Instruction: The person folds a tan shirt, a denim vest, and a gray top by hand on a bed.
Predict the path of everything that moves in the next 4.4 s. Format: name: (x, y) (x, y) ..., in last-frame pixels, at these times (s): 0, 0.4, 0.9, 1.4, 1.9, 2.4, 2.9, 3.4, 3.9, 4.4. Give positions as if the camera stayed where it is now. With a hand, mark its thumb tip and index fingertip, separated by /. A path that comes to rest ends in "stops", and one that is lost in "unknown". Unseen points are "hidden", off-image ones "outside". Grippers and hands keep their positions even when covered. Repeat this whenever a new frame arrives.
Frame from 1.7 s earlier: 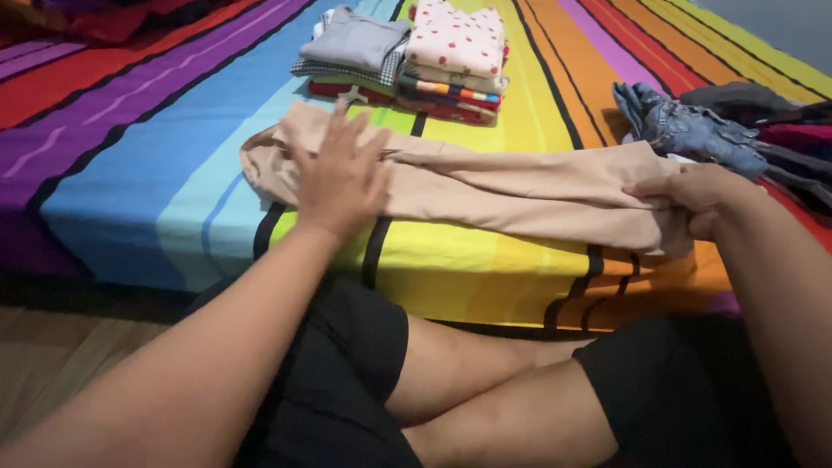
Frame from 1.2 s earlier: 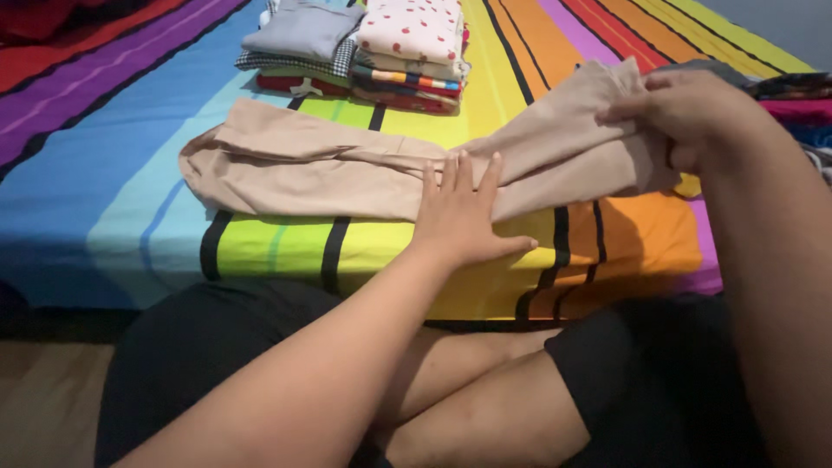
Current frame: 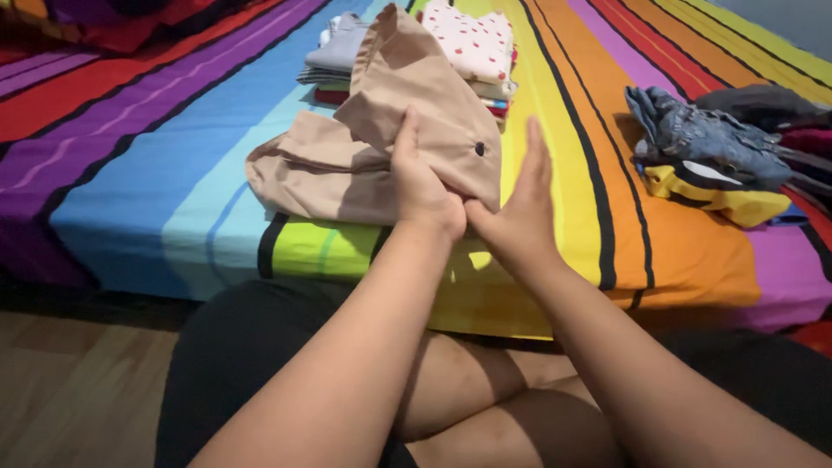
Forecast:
tan button shirt: (387, 137) (359, 140) (358, 161) stops
left hand: (409, 110)/(431, 99) (325, 118)/(353, 98) (293, 118)/(284, 115) (314, 114)/(283, 114) (307, 124)/(297, 120) (297, 144)/(282, 136) (303, 120)/(281, 111) (301, 182)/(276, 181) (312, 182)/(304, 184) (306, 107)/(304, 94)
right hand: (471, 201)/(536, 120) (443, 204)/(423, 134) (426, 213)/(401, 158) (410, 218)/(400, 161) (408, 220)/(400, 164) (406, 218)/(401, 164) (398, 219)/(402, 164) stops

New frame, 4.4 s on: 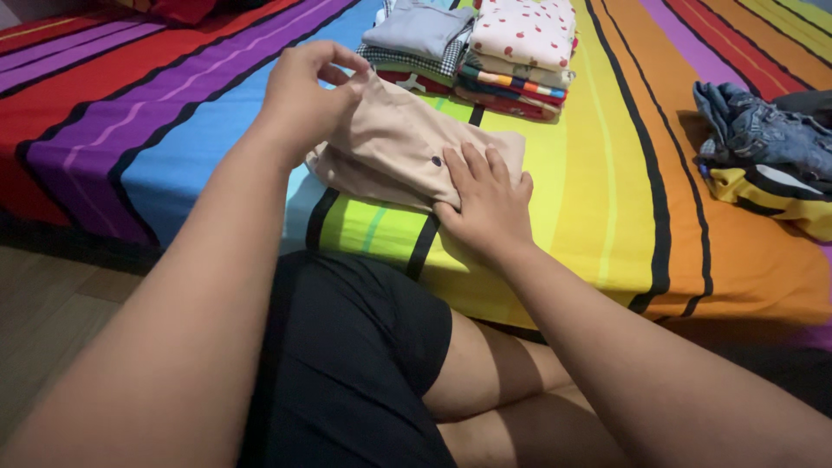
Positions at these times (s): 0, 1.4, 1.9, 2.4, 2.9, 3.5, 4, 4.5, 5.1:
tan button shirt: (408, 147) (411, 147) (418, 162) (415, 161) (416, 154) (420, 159) (428, 149) (409, 182) (549, 276)
left hand: (362, 86)/(360, 72) (478, 169)/(489, 142) (414, 133)/(408, 112) (364, 122)/(363, 101) (363, 85)/(348, 47) (382, 153)/(363, 124) (321, 106)/(348, 137) (262, 97)/(373, 75) (457, 182)/(523, 188)
right hand: (441, 207)/(450, 149) (485, 165)/(503, 146) (471, 169)/(500, 150) (475, 169)/(500, 148) (491, 164)/(513, 143) (498, 166)/(535, 149) (489, 143)/(493, 135) (439, 290)/(420, 286) (701, 216)/(611, 222)

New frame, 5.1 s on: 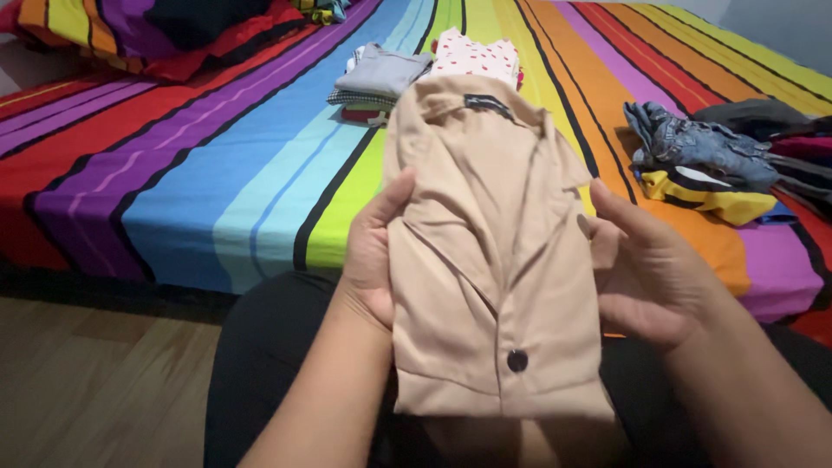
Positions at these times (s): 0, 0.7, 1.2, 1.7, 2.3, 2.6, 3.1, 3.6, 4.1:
tan button shirt: (491, 247) (512, 249) (510, 182) (555, 59) (498, 40) (495, 46) stops
left hand: (410, 175)/(463, 178) (454, 185)/(469, 163) (480, 112)/(476, 86) (422, 187)/(405, 158) stops
right hand: (597, 187)/(541, 203) (561, 216)/(511, 223) (570, 129)/(507, 146) outside outside outside/(493, 11) (514, 7)/(501, 24) (518, 18)/(516, 36) (511, 36)/(517, 51)

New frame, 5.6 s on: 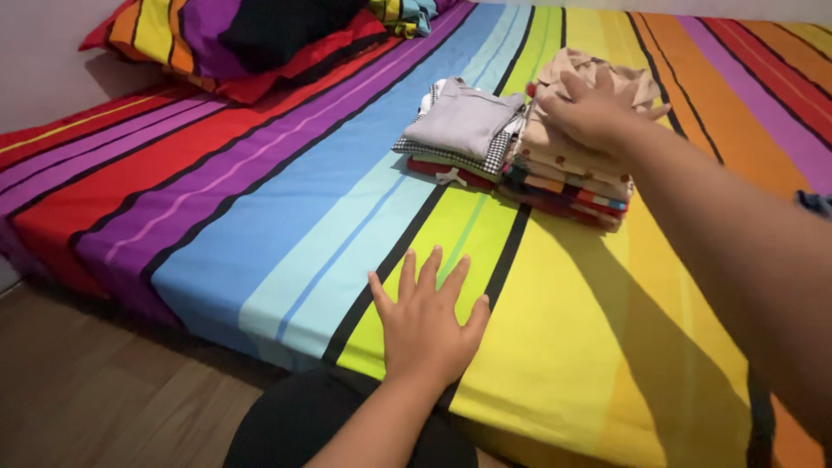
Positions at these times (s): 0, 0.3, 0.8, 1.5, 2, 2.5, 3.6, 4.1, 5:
blue denim vest: (816, 204) (816, 204) (816, 204) (816, 204) outside outside (644, 320) (669, 314) (568, 346)
left hand: (483, 302)/(462, 261) (484, 304)/(465, 261) (478, 306)/(458, 264) (474, 313)/(455, 269) (470, 317)/(453, 272) (468, 319)/(451, 272) (461, 331)/(451, 291) (461, 330)/(452, 295) (452, 324)/(452, 289)
right hand: (540, 109)/(557, 82) (594, 197)/(621, 156) (701, 335)/(706, 303) (780, 317)/(805, 289) outside outside (749, 295)/(742, 302) (749, 245)/(751, 238) (480, 351)/(518, 278)

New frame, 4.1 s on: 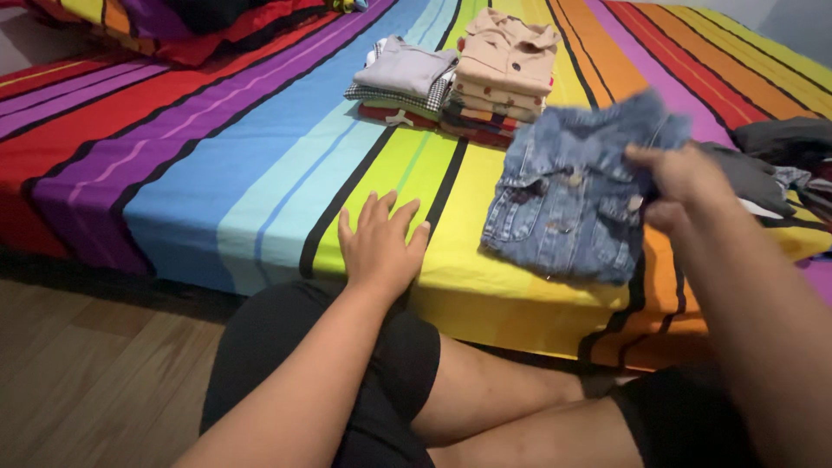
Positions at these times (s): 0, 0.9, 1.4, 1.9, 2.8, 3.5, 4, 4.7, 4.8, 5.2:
blue denim vest: (575, 192) (509, 199) (567, 175) (613, 211) (438, 182) (420, 183) (460, 201) (452, 196) (455, 196) (464, 184)
left hand: (423, 227)/(414, 203) (416, 222)/(414, 196) (426, 212)/(409, 203) (441, 176)/(409, 189) (284, 142)/(260, 128) (423, 193)/(409, 164) (419, 203)/(400, 172) (416, 203)/(405, 182) (416, 200)/(404, 178) (373, 149)/(347, 77)
right hand: (628, 145)/(630, 141) (439, 239)/(466, 181) (708, 107)/(660, 99) (788, 230)/(739, 204) (610, 231)/(594, 227) (501, 249)/(511, 205) (767, 206)/(785, 181) (599, 210)/(587, 188) (607, 187)/(603, 169) (605, 93)/(620, 68)

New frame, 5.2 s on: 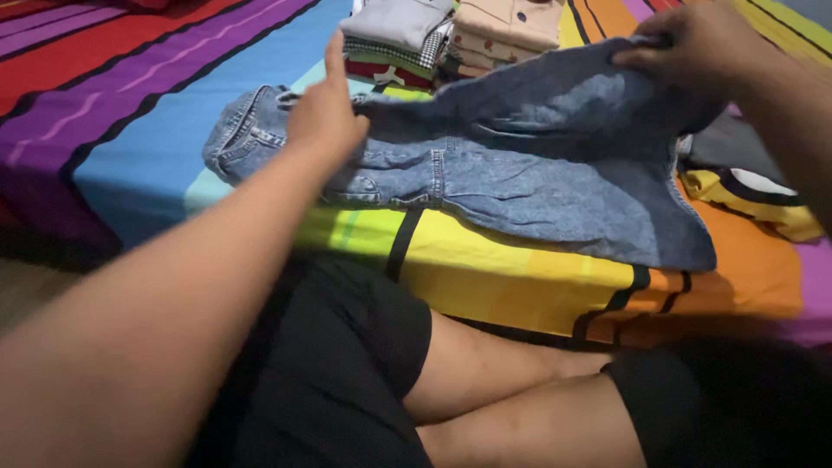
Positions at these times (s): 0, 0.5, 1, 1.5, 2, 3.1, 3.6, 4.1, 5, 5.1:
left hand: (360, 123)/(329, 38) (321, 102)/(320, 81) (316, 109)/(310, 91) (484, 178)/(509, 133) (512, 120)/(495, 124) (502, 149)/(477, 148) (445, 170)/(427, 161) (445, 174)/(444, 143) (365, 176)/(353, 142) (353, 178)/(343, 142)
right hand: (622, 59)/(640, 30) (633, 156)/(608, 136) (629, 240)/(609, 220) (673, 258)/(637, 215) (667, 147)/(653, 157) (632, 188)/(662, 175) (597, 161)/(584, 146) (565, 136)/(558, 127) (636, 149)/(638, 127) (629, 172)/(626, 156)

